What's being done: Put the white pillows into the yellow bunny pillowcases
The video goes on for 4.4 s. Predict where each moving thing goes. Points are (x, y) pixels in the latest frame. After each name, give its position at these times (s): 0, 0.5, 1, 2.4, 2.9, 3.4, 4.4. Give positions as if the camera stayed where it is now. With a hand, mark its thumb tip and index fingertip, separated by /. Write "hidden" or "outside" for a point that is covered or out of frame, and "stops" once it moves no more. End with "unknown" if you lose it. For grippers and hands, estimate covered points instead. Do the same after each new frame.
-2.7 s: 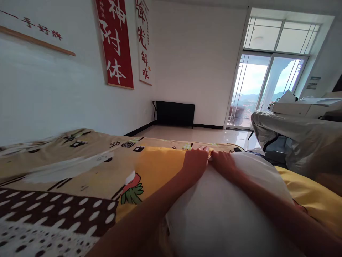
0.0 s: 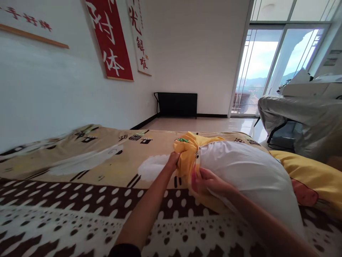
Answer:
yellow bunny pillowcase: (191, 163) (197, 174) (196, 171) (191, 168) (186, 170) (188, 169) (182, 167)
left hand: (185, 150)/(185, 151) (168, 165)/(169, 165) (180, 156)/(179, 153) (167, 175)/(168, 176) (155, 170)/(159, 171) (166, 178)/(167, 177) unknown
right hand: (195, 180)/(191, 177) (223, 170)/(230, 172) (218, 184)/(220, 180) (174, 182)/(171, 177) (174, 185)/(175, 185) (166, 190)/(163, 188) (187, 169)/(187, 173)

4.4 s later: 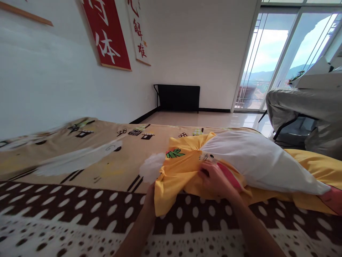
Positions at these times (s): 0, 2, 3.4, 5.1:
yellow bunny pillowcase: (195, 170) (201, 169) (205, 169) (203, 171)
right hand: (201, 172)/(202, 177) (175, 184)/(176, 183) (182, 173)/(181, 179) (176, 180)/(176, 182)

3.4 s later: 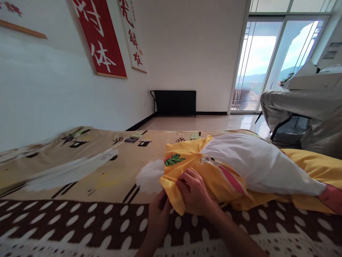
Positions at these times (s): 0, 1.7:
left hand: (174, 196)/(174, 194) (169, 192)/(163, 186)
right hand: (178, 181)/(177, 187) (173, 189)/(172, 191)

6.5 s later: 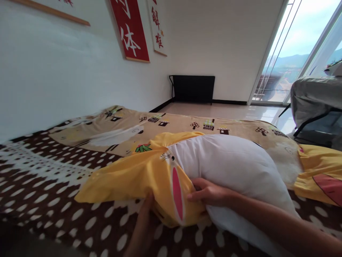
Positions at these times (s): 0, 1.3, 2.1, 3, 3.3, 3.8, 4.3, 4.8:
white pillow: (235, 175) (238, 159) (270, 146) (262, 151) (266, 150) (266, 149) (268, 154) (270, 152)
yellow bunny pillowcase: (152, 180) (162, 136) (205, 143) (205, 144) (209, 143) (209, 144) (208, 145) (212, 142)
right hand: (186, 204)/(177, 203) (210, 108)/(206, 104) (241, 147)/(235, 142) (185, 144)/(178, 140) (184, 139)/(182, 141) (193, 134)/(189, 138) (194, 156)/(191, 148) (183, 155)/(180, 152)

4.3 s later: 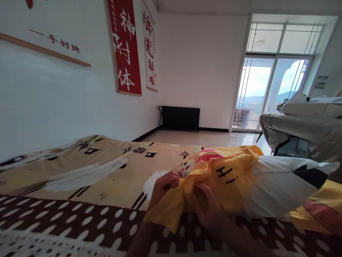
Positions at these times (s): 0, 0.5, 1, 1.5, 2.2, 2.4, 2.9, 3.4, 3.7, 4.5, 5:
yellow bunny pillowcase: (211, 180) (214, 176) (217, 178) (212, 176) (203, 180) (200, 181) (207, 182) (210, 181) (207, 181) (209, 179) (213, 181)
left hand: (182, 182)/(182, 185) (179, 195)/(180, 200) (177, 180)/(178, 181) (175, 181)/(176, 175) (157, 176)/(158, 172) (158, 177)/(157, 174) unknown
right hand: (198, 194)/(196, 185) (187, 194)/(184, 191) (187, 184)/(189, 191) (184, 175)/(181, 178) (210, 154)/(207, 156) (201, 157)/(194, 150) (175, 163)/(174, 167) (175, 171)/(172, 174) (181, 162)/(175, 165) (186, 152)/(187, 157) (177, 166)/(175, 170)

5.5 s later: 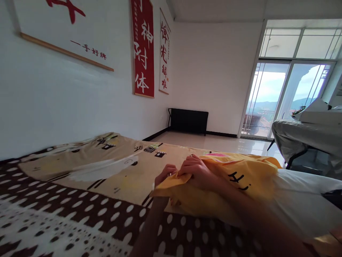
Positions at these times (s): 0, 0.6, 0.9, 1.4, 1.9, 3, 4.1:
white pillow: (289, 198) (290, 199) (290, 199) (287, 198) (287, 201) (300, 203) (308, 221)
yellow bunny pillowcase: (222, 186) (222, 185) (220, 184) (219, 187) (222, 187) (233, 188) (244, 171)
left hand: (175, 172)/(173, 174) (175, 175)/(174, 172) (172, 176)/(173, 175) (173, 176)/(173, 181) (168, 174)/(170, 183) unknown
right hand: (183, 175)/(180, 179) (181, 168)/(182, 175) (184, 167)/(185, 170) (196, 163)/(200, 164) (178, 177)/(183, 177) (195, 169)/(195, 169) (228, 118)/(222, 108)

